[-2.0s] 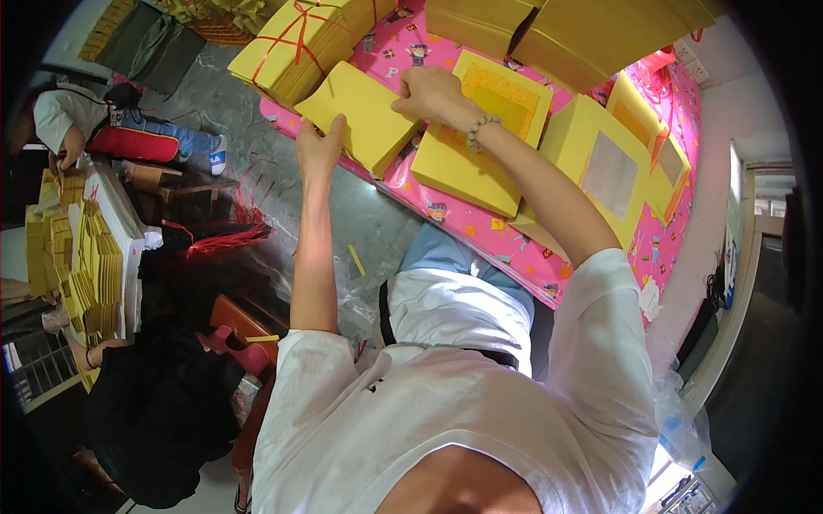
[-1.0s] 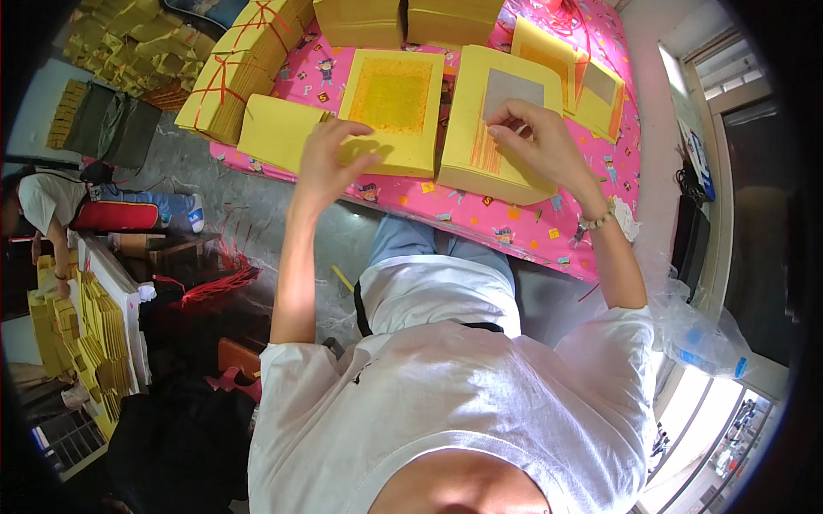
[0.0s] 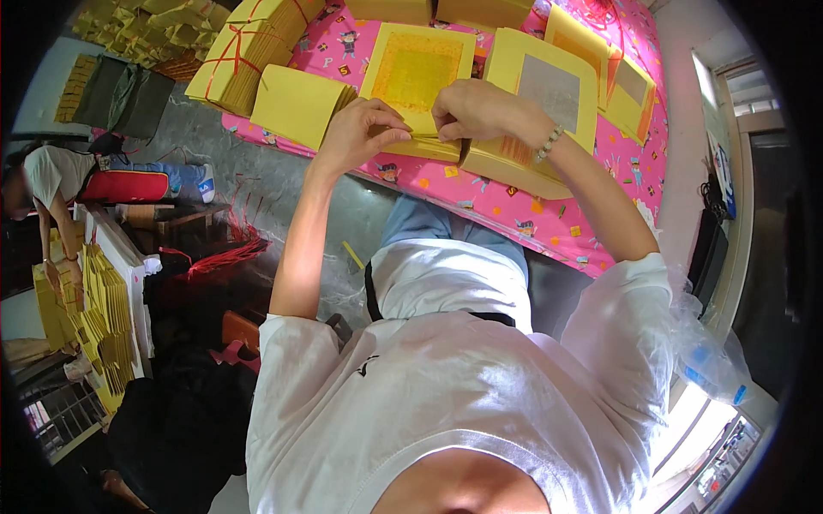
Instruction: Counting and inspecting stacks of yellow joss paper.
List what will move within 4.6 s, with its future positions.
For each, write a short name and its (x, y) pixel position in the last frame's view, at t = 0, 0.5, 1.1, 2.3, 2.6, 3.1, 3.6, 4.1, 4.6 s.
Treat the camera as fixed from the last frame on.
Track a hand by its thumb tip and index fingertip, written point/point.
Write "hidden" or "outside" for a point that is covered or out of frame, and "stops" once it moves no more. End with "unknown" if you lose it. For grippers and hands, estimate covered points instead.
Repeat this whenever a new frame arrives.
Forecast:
yellow gold-foil joss paper sheets: (418, 77) (418, 80) (418, 74) (492, 65) (532, 102) (539, 100) (541, 78) (531, 76) (539, 75)
left hand: (406, 138)/(401, 130) (405, 137)/(400, 131) (416, 139)/(412, 120) (423, 74)/(424, 58) (475, 87)/(480, 70) (519, 75)/(516, 60) (514, 59)/(506, 40) (516, 40)/(517, 40) (522, 47)/(524, 31)
right hand: (446, 135)/(451, 127) (449, 139)/(452, 130) (449, 121)/(452, 114) (616, 34)/(573, 15) (609, 48)/(556, 32) (562, 49)/(528, 33) (536, 113)/(555, 69) (553, 74)/(542, 63) (554, 87)/(554, 62)

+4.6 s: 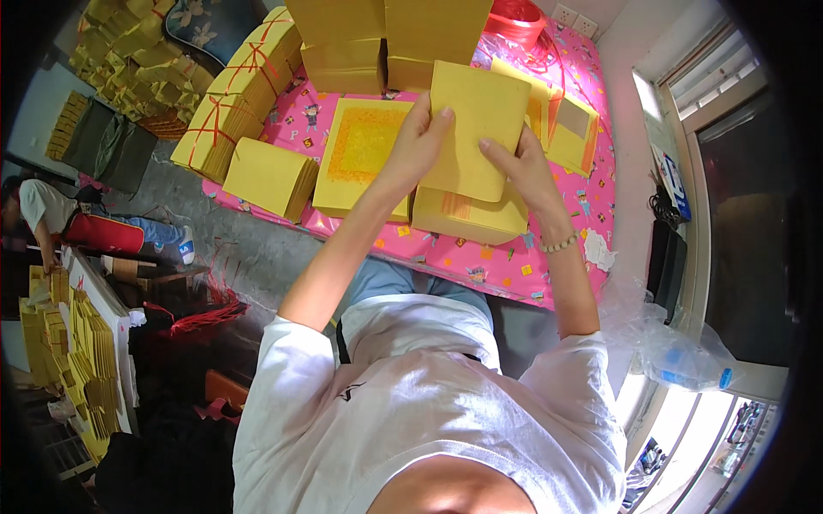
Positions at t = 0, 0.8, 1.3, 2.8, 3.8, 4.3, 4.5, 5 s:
yellow gold-foil joss paper sheets: (473, 131) (470, 137) (449, 155) (337, 161) (250, 199) (224, 167) (235, 166) (249, 168)
left hand: (451, 109)/(455, 93) (437, 124)/(438, 116) (414, 133)/(420, 119) (337, 137)/(340, 118) (284, 189)/(285, 175) (236, 175)/(240, 170) (242, 176)/(244, 173) (252, 179)/(252, 177)
right hand: (483, 140)/(485, 117) (480, 149)/(479, 128) (482, 120)/(474, 116) (398, 180)/(401, 184) (340, 184)/(353, 192) (274, 144)/(286, 148) (273, 144)/(285, 146) (286, 152)/(297, 149)

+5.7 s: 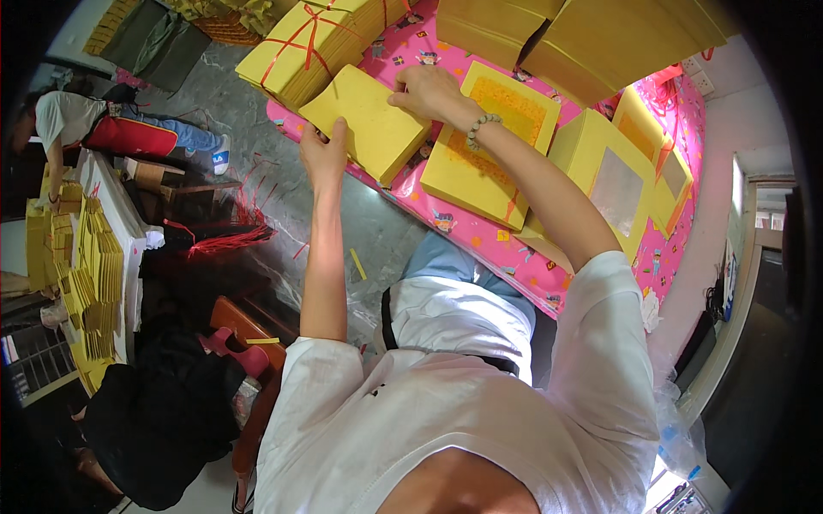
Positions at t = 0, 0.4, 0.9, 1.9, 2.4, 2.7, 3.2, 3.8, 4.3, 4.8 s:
yellow gold-foil joss paper sheets: (364, 120) (372, 120) (378, 131) stops
yellow gold-foil joss paper sheets: (504, 120) (504, 120) (504, 120) (504, 120) (504, 120) (503, 140) (506, 140) (504, 139) (506, 132) (560, 118)
left hand: (342, 118)/(333, 115) (342, 128)/(321, 99) (368, 109)/(372, 87) (369, 99)/(365, 73) (446, 173)/(449, 150) (465, 205)/(474, 187) (467, 199)/(467, 187) (472, 205)/(473, 183) (470, 166)/(484, 152) (479, 129)/(484, 105)
right hand: (393, 101)/(404, 94) (396, 103)/(404, 95) (393, 102)/(404, 87) (436, 109)/(442, 93) (499, 219)/(510, 193) (507, 210)/(513, 190) (507, 205)/(511, 193) (508, 195)/(510, 189) (523, 151)/(521, 134) (654, 122)/(630, 98)

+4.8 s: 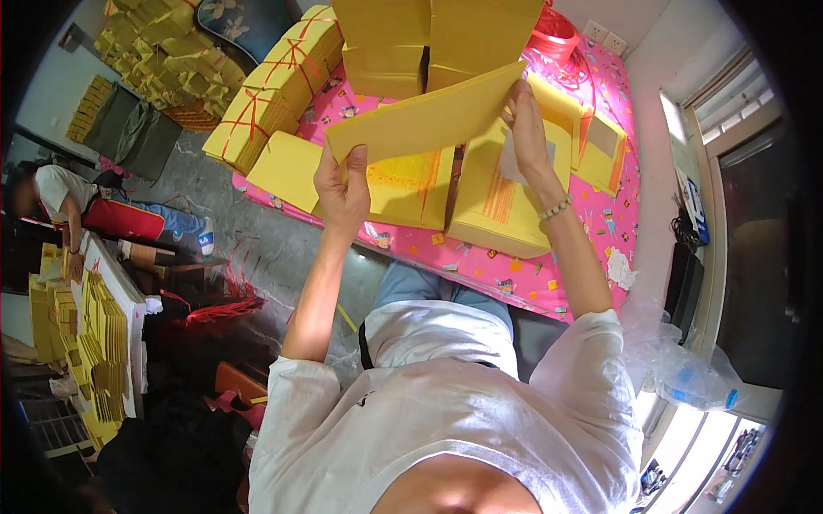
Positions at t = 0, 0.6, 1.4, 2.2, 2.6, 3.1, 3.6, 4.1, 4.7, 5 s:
yellow gold-foil joss paper sheets: (427, 118) (496, 159) (491, 136) (498, 139) (497, 139) (509, 144) (499, 138) (491, 139) (480, 159) (473, 176)
left hand: (360, 148)/(361, 131) (452, 155)/(457, 136) (474, 126)/(455, 113) (473, 123)/(464, 122) (473, 128)/(462, 121) (479, 149)/(479, 129) (476, 126)/(483, 114) (474, 123)/(476, 110) (458, 144)/(458, 127) (449, 160)/(450, 143)
right hand: (520, 85)/(500, 78) (539, 107)/(518, 104) (534, 121)/(510, 117) (516, 136)/(510, 124) (515, 140)/(511, 121) (515, 166)/(525, 128) (513, 138)/(513, 119) (505, 136)/(503, 118) (510, 138)/(501, 128) (512, 133)/(505, 139)

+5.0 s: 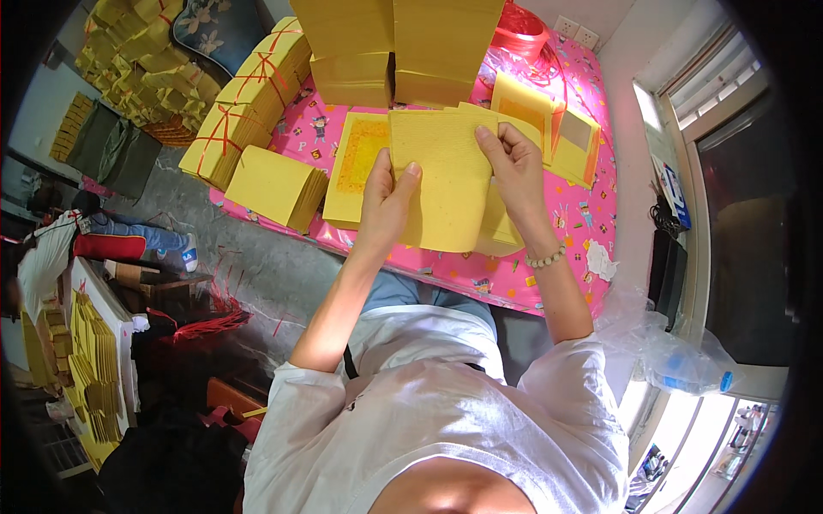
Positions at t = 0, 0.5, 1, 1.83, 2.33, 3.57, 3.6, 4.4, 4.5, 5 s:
yellow gold-foil joss paper sheets: (441, 179) (424, 184) (402, 181) (351, 170) (335, 197) (220, 176) (222, 175) (248, 174) stops
left hand: (417, 164)/(418, 148) (406, 155)/(410, 142) (391, 149)/(396, 135) (349, 153)/(345, 131) (348, 181)/(347, 157) (256, 209)/(251, 200) (262, 210)/(254, 201) (277, 214)/(257, 208) (278, 213)/(252, 204) (281, 216)/(259, 200)
right hand: (479, 134)/(472, 140) (454, 151)/(451, 165) (437, 169)/(437, 186) (424, 199)/(424, 206) (410, 152)/(411, 166) (286, 143)/(291, 149) (284, 146)/(290, 151) (291, 160)/(296, 155) stops

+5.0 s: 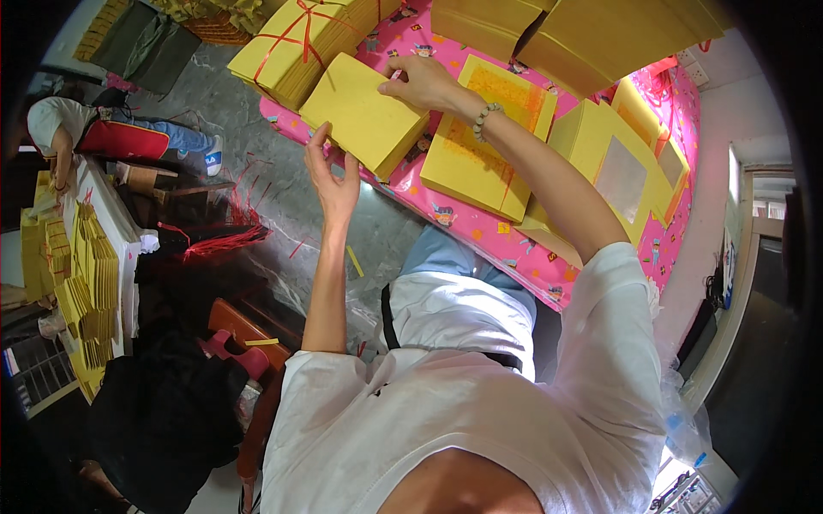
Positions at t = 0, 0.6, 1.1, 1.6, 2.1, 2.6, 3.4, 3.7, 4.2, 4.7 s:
yellow gold-foil joss paper sheets: (361, 109) (359, 115) (360, 116) (363, 116) (387, 137) stops
yellow gold-foil joss paper sheets: (504, 112) (504, 112) (504, 112) (504, 112) (504, 112) (504, 112) (504, 112) (508, 143) stops
left hand: (352, 151)/(328, 126) (352, 151)/(331, 132) (353, 151)/(333, 130) (338, 136)/(324, 121) (372, 103)/(367, 72) (369, 98)/(364, 67) (465, 194)/(469, 167) (466, 196)/(470, 179) (466, 185)/(465, 178) (470, 187)/(464, 179)
right hand: (380, 89)/(386, 81) (381, 93)/(387, 80) (381, 94)/(388, 79) (385, 96)/(392, 78) (383, 98)/(391, 81) (435, 99)/(443, 86) (508, 207)/(509, 183) (506, 208)/(512, 187) (514, 197)/(518, 187) (511, 193)/(518, 188)

